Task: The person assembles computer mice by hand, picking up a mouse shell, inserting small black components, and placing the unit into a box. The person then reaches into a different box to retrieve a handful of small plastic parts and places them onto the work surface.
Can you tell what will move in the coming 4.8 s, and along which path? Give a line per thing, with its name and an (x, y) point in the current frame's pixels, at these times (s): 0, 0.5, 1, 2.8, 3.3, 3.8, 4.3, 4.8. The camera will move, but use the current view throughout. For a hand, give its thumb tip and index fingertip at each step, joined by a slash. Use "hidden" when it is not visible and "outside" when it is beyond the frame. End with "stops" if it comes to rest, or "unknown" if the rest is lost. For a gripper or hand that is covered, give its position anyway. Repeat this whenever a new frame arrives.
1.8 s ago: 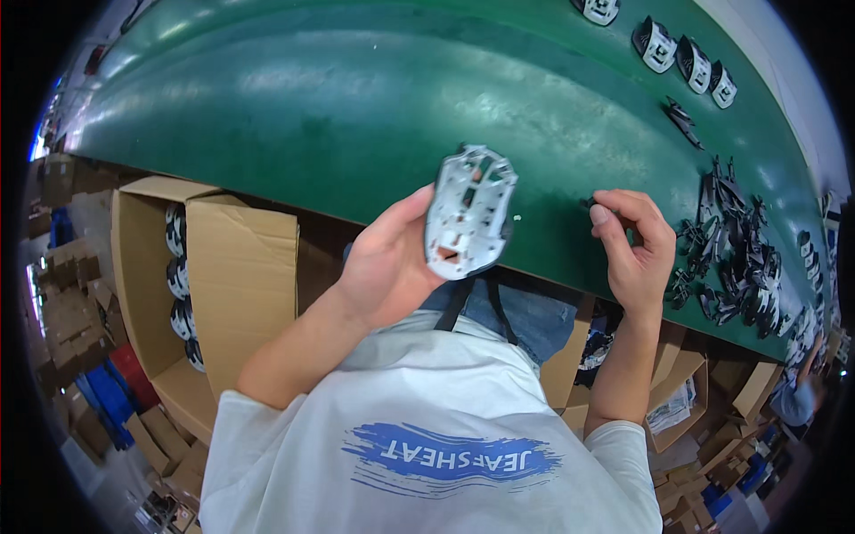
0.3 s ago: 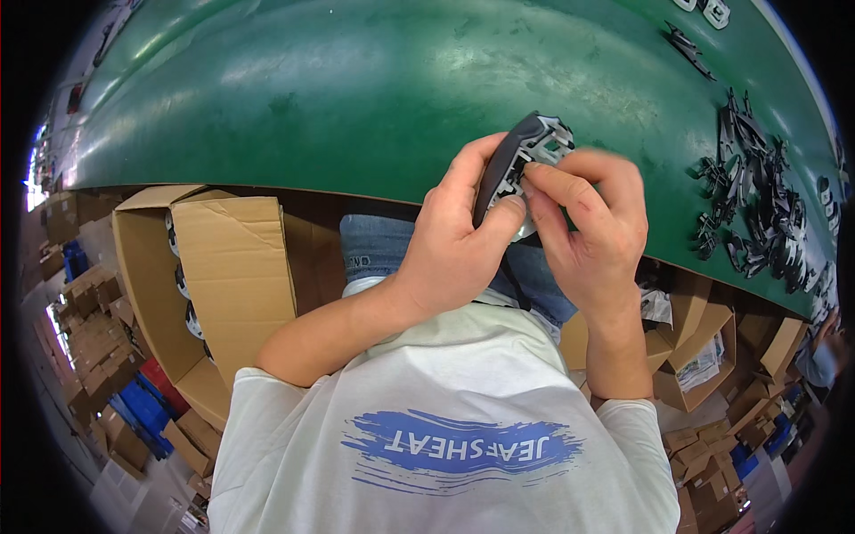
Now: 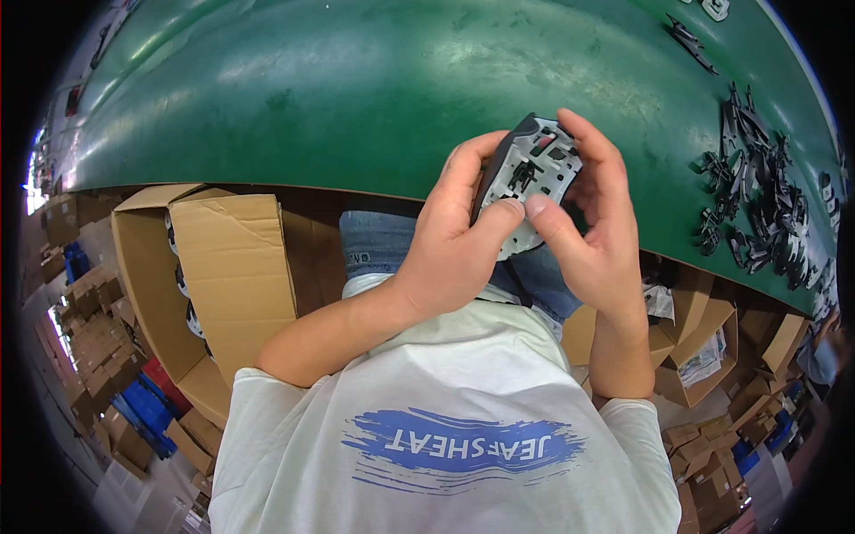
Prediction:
black and white mouse shell: (529, 182) (510, 187) (498, 183) hidden hidden hidden hidden hidden
black and white mouse shell: hidden hidden hidden outside outside outside (457, 139) (453, 120)
small black plastic insert: (522, 178) (508, 190) (493, 186) hidden hidden hidden hidden hidden
small black plastic insert: hidden hidden hidden hidden (667, 117) (625, 147) (506, 167) (467, 195)
left hand: (508, 202)/(517, 146) (494, 211)/(484, 130) (481, 211)/(466, 121) (165, 239)/(145, 243) outside outside (372, 112)/(458, 90) (369, 103)/(450, 76)
right hand: (537, 201)/(562, 120) (525, 212)/(534, 118) (513, 205)/(522, 107) (720, 155)/(720, 129) (668, 126)/(669, 98) (626, 156)/(631, 138) (507, 183)/(500, 143) (485, 217)/(488, 197)

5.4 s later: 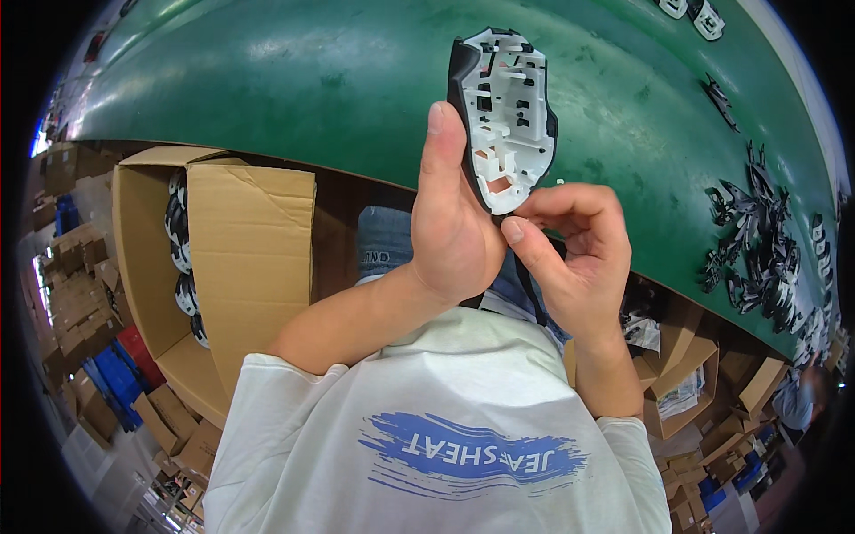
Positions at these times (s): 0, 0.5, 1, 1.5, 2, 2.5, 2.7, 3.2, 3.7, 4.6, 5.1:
black and white mouse shell: (504, 120) (535, 158) (543, 197) (573, 246) (578, 237) (583, 225) (583, 215) (571, 208) (567, 207) (548, 197) (569, 178)
small black plastic insert: (514, 218) (541, 168) (555, 185) (582, 247) (583, 233) (585, 235) (587, 228) (576, 217) (564, 205) (539, 203) (562, 177)
left hand: (408, 106)/(496, 75) (466, 125)/(547, 119) (511, 137)/(570, 158) (578, 164)/(603, 228) (580, 165)/(607, 215) (578, 275)/(601, 194) (580, 264)/(597, 179) (564, 248)/(583, 174) (542, 236)/(563, 157) (519, 217)/(534, 156) (526, 170)/(542, 136)
right hand: (510, 228)/(535, 200) (563, 185)/(579, 152) (590, 195)/(592, 171) (619, 248)/(604, 241) (634, 239)/(622, 212) (600, 241)/(617, 225) (604, 237)/(622, 230) (589, 228)/(603, 216) (566, 239)/(601, 167) (547, 225)/(569, 148) (564, 202)/(590, 95)

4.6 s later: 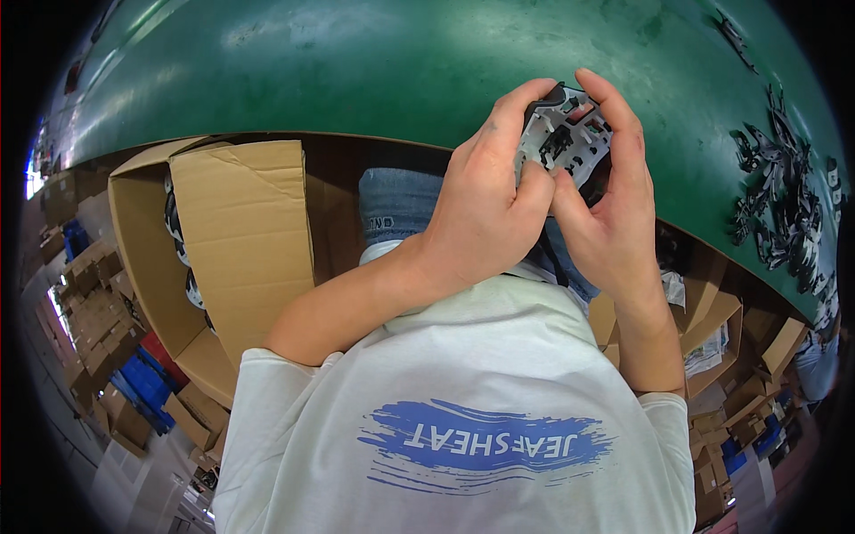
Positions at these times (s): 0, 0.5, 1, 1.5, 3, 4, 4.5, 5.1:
black and white mouse shell: (562, 140) (585, 113) (147, 197) (225, 295) hidden hidden hidden hidden
black and white mouse shell: hidden hidden hidden outside outside (544, 89) (549, 106) (556, 113)
small black plastic insert: (554, 144) (578, 110) (140, 198) hidden hidden hidden hidden hidden
small black plastic insert: hidden hidden hidden hidden (636, 49) (595, 100) (558, 109) (557, 100)
left hand: (533, 162)/(543, 92) (535, 101)/(549, 68) (124, 232)/(144, 184) (233, 297)/(213, 286) outside (469, 47)/(559, 50) (502, 75)/(553, 59) (498, 70)/(574, 74)
right hand: (565, 170)/(582, 79) (584, 140)/(598, 19) (628, 80)/(622, 10) (738, 123)/(736, 96) (636, 61)/(638, 34) (607, 128)/(621, 77) (583, 95)/(602, 82) (587, 121)/(596, 82)

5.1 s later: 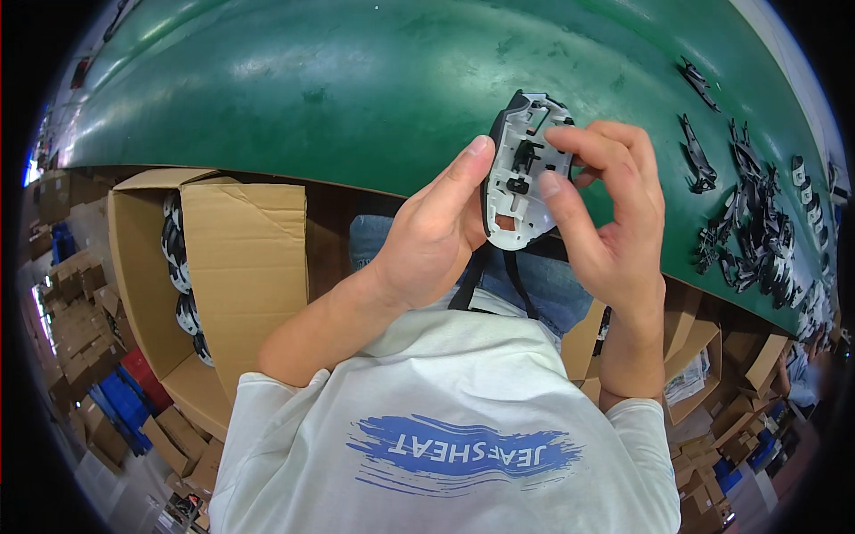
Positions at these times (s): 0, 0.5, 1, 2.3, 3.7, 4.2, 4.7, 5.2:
black and white mouse shell: (526, 170) (529, 177) (518, 168) (274, 165) hidden hidden hidden hidden
black and white mouse shell: hidden hidden hidden hidden outside outside (502, 173) (511, 187)
small black plastic insert: (524, 163) (523, 172) (512, 174) (269, 162) hidden hidden hidden hidden
small black plastic insert: hidden hidden hidden hidden (621, 107) (605, 111) (517, 170) (520, 191)
left hand: (476, 139)/(540, 138) (512, 212)/(519, 140) (491, 194)/(497, 139) (206, 172)/(255, 126) outside outside (468, 124)/(528, 118) (499, 157)/(536, 139)
right hand: (548, 180)/(555, 147) (547, 208)/(573, 132) (520, 199)/(564, 125) (637, 159)/(649, 102) (622, 118)/(622, 112) (610, 122)/(611, 111) (556, 176)/(561, 160) (556, 197)/(555, 185)

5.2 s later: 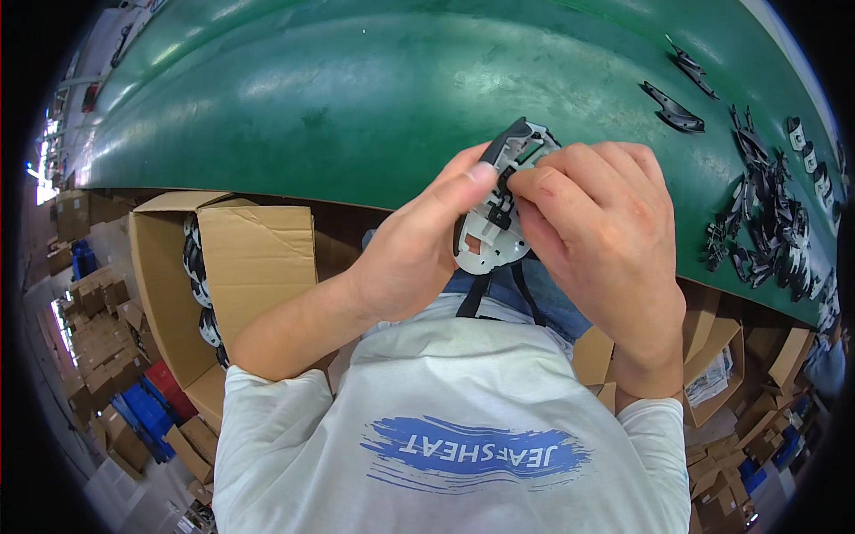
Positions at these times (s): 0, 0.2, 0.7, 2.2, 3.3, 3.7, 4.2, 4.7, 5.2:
black and white mouse shell: (502, 196) (498, 198) (501, 206) (511, 205) (515, 214) (527, 212) (527, 209) (533, 204) (525, 209)
small black plastic insert: (504, 202) (499, 203) (503, 205) (508, 207) (517, 214) (530, 220) (532, 214) (529, 205) (520, 212)
left hand: (479, 170)/(522, 148) (502, 231)/(510, 154) (499, 232)/(515, 176) (495, 229)/(501, 168) (501, 229)/(506, 179) (516, 235)/(519, 178) (513, 235)/(513, 176) (507, 227)/(506, 174) (497, 228)/(503, 178)
right hand: (541, 204)/(536, 193) (534, 211)/(533, 201) (524, 219)/(530, 200) (536, 213)/(533, 202) (541, 219)/(547, 210) (551, 218)/(555, 206) (553, 214)/(558, 202) (537, 232)/(564, 144) (532, 229)/(542, 152)

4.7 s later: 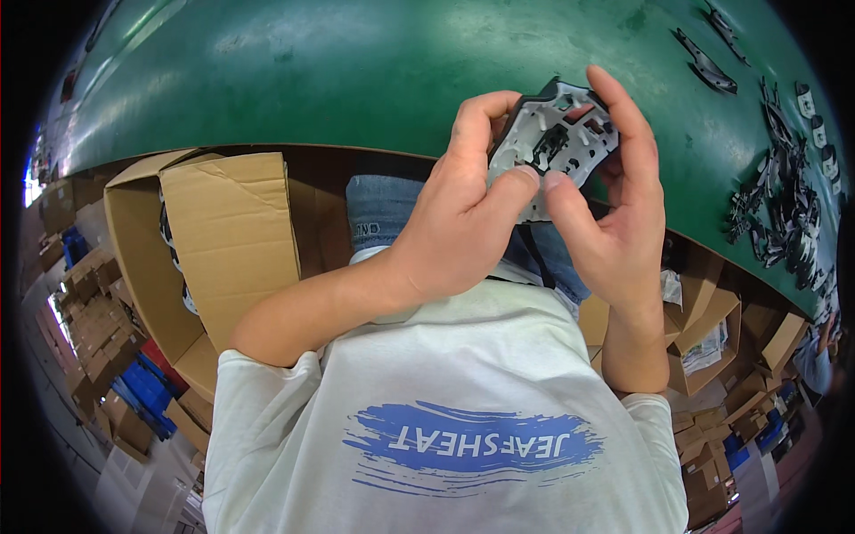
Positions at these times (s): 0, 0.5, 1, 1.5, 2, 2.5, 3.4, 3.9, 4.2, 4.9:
black and white mouse shell: (554, 144) (543, 151) (556, 158) (491, 141) (136, 229) (194, 285) hidden hidden hidden hidden
black and white mouse shell: hidden hidden hidden hidden hidden outside outside outside outside (474, 94)
small black plastic insert: (549, 146) (536, 153) (546, 152) (488, 139) hidden hidden hidden hidden hidden hidden
long black plastic trim piece: (725, 32) (725, 32) (725, 32) (725, 32) (725, 32) (779, 109) hidden hidden hidden hidden
left hand: (521, 170)/(520, 108) (507, 172)/(514, 113) (532, 181)/(528, 114) (413, 95)/(494, 91) (124, 245)/(124, 221) (198, 280)/(183, 274) unknown
right hand: (557, 179)/(594, 77) (548, 175)/(569, 82) (559, 181)/(581, 69) (523, 185)/(550, 56) (731, 89)/(744, 64) (686, 48)/(698, 14) (751, 186)/(755, 173) (755, 171)/(768, 152) (749, 175)/(768, 145) (746, 163)/(751, 150)

